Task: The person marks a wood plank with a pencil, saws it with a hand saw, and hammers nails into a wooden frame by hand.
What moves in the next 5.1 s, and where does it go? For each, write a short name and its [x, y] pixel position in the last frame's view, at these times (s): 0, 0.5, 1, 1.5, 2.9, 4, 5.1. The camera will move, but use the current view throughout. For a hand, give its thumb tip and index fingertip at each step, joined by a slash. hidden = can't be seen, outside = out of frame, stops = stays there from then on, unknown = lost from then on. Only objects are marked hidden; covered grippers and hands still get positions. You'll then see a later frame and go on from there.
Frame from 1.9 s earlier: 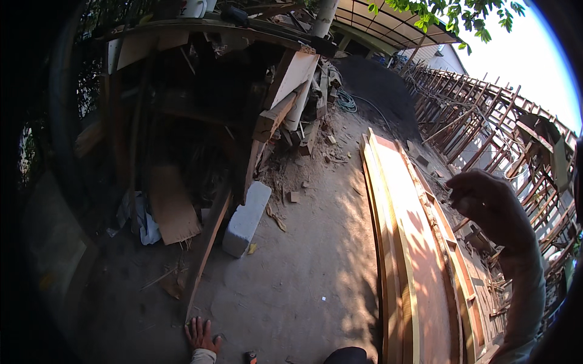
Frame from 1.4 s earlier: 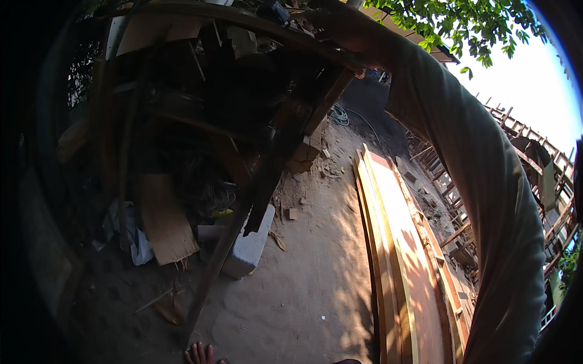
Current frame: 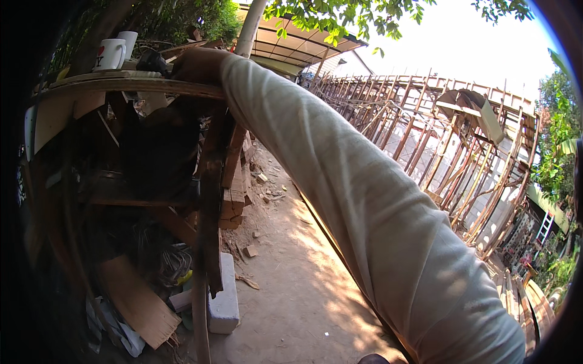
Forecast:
orange carpenter pencil: hidden hidden [496, 339] [491, 355] [515, 345] hidden hidden
short weathered wood plank: hidden [481, 331] [481, 331] [481, 331] [511, 333] [505, 346] [503, 343]
left hand: outside outside outside outside [503, 358]/[498, 360] [508, 337]/[500, 339] [507, 333]/[502, 336]
right hand: [174, 87]/[173, 84] [281, 83]/[279, 63] [507, 332]/[503, 331] [493, 347]/[490, 351] [513, 342]/[509, 343] [505, 358]/[507, 358] [499, 360]/[499, 362]

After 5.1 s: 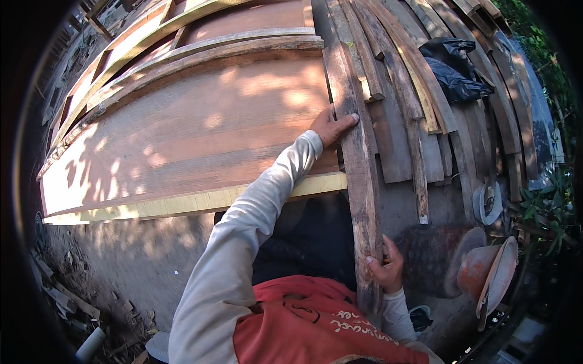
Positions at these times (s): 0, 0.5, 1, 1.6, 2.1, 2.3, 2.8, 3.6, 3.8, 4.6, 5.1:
short weathered wood plank: [362, 173] [360, 159] [357, 142] [365, 125] [353, 128] [351, 129] [347, 134] [347, 135] [348, 136] [337, 125] [336, 133]
left hand: [356, 117]/[351, 110] [379, 125]/[375, 104] [375, 133]/[359, 122] [383, 121]/[370, 109] [377, 115]/[361, 113] [375, 116]/[359, 114] [367, 124]/[349, 116] [364, 121]/[347, 117] [364, 121]/[348, 116] [353, 125]/[341, 125] [351, 124]/[340, 123]
right hand: [370, 260]/[381, 236] [369, 248]/[382, 228] [370, 239]/[383, 218] [380, 234]/[394, 213] [362, 235]/[378, 216] [358, 236]/[374, 217] [354, 230]/[368, 210] [350, 222]/[363, 204] [351, 221]/[365, 203] [341, 143]/[344, 144] [343, 146]/[346, 143]

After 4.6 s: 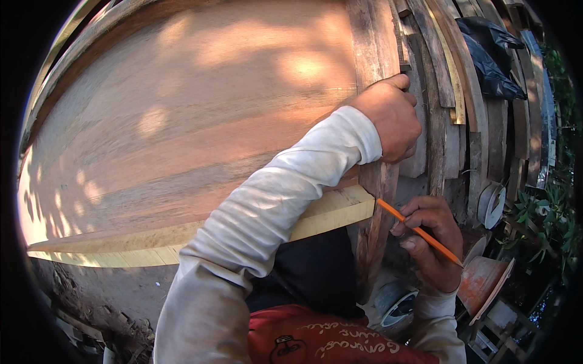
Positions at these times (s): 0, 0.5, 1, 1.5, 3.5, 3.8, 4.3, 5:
orange carpenter pencil: [419, 232] [410, 201] [411, 241] [361, 220] [403, 278] [417, 306] [490, 264] [504, 158]
short weathered wood plank: [381, 146] [376, 157] [374, 161] [367, 165] [386, 167] [445, 189] [365, 106] [447, 68]
left hand: [408, 146]/[383, 139] [403, 143]/[380, 133] [394, 145]/[378, 138] [382, 149]/[373, 147] [418, 159]/[393, 145] [511, 242]/[496, 228] unknown
right hand: [416, 235]/[414, 223] [398, 204]/[403, 194] [410, 253]/[415, 203] [342, 219]/[341, 206] [389, 280]/[398, 274] [400, 308]/[416, 293] [487, 275]/[489, 256] [501, 163]/[503, 160]

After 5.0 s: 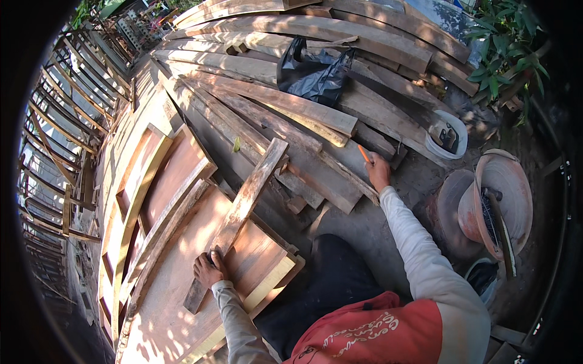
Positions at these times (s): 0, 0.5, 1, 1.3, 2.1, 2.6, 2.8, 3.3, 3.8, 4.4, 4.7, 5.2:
orange carpenter pencil: [365, 156] [345, 163] [461, 274] hidden hidden hidden hidden hidden hidden hidden hidden hidden
short weathered wood plank: [239, 217] [243, 205] [237, 223] [234, 238] [243, 218] [232, 236] [228, 254] [231, 265] [227, 225] [219, 211] [216, 207] [205, 197]
hand saw: [408, 107] [408, 107] [408, 107] [408, 107] [408, 107] [408, 107] [413, 115] [415, 116] [412, 106] [381, 115] [318, 198] [293, 206]
left hand: [213, 252]/[206, 254] [215, 242]/[209, 244] [216, 254]/[209, 255] [215, 263]/[208, 265] [220, 251]/[211, 252] [214, 262]/[207, 262] [213, 275]/[206, 274] [233, 283]/[210, 274] [232, 241]/[211, 231] [224, 222]/[191, 203] [221, 221]/[193, 202] [208, 205]/[181, 191]
right hand: [365, 162]/[369, 156] [342, 168]/[339, 159] [440, 304]/[440, 300] unknown

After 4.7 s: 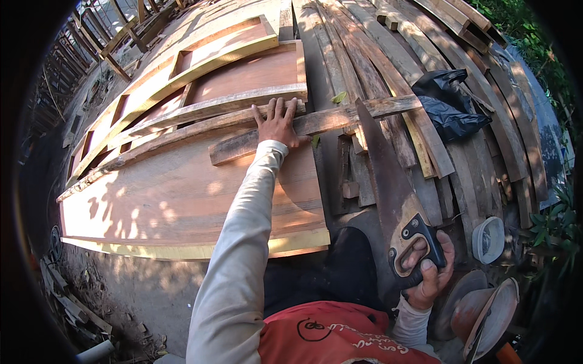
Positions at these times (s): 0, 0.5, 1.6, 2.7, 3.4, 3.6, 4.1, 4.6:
short weathered wood plank: [314, 124] [303, 105] [304, 139] [313, 134] [308, 134] [303, 133] [299, 132] [295, 129]
hand saw: [394, 191] [349, 166] [327, 198] [338, 186] [331, 166] [329, 179] [324, 165] [319, 171]
left hand: [305, 141]/[293, 99] [299, 115]/[282, 79] [307, 135]/[286, 110] [315, 126]/[292, 107] [302, 151]/[292, 105] [296, 148]/[287, 105] [292, 148]/[283, 106] [288, 146]/[278, 103]
right hand: [426, 264]/[438, 229] [377, 231]/[385, 207] [347, 260]/[356, 240] [354, 233]/[360, 214] [349, 212]/[354, 193] [349, 232]/[354, 213] [349, 212]/[351, 195] [344, 224]/[346, 206]

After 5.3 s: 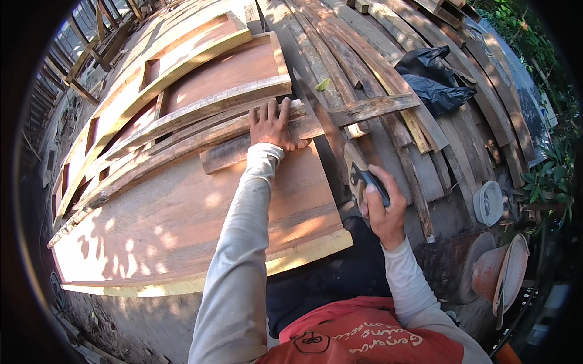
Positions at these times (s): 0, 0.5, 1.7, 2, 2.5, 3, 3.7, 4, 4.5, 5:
hand saw: [335, 141] [328, 131] [356, 194] [341, 168] [355, 192] [364, 214] [322, 129] [352, 181] [328, 143] [324, 137]
left hand: [300, 147]/[286, 100] [301, 144]/[285, 98] [294, 143]/[280, 95] [293, 145]/[276, 100] [294, 143]/[277, 96] [300, 147]/[284, 99] [288, 144]/[283, 98] [297, 152]/[290, 104] [288, 142]/[284, 97] [285, 145]/[281, 100]
right hand: [371, 189]/[370, 169] [362, 185]/[364, 162] [394, 271]/[394, 250] [377, 226]/[378, 206] [389, 255]/[389, 234] [393, 281]/[396, 260] [351, 181]/[353, 162] [381, 253]/[384, 234] [354, 197]/[357, 177] [350, 192]/[353, 173]

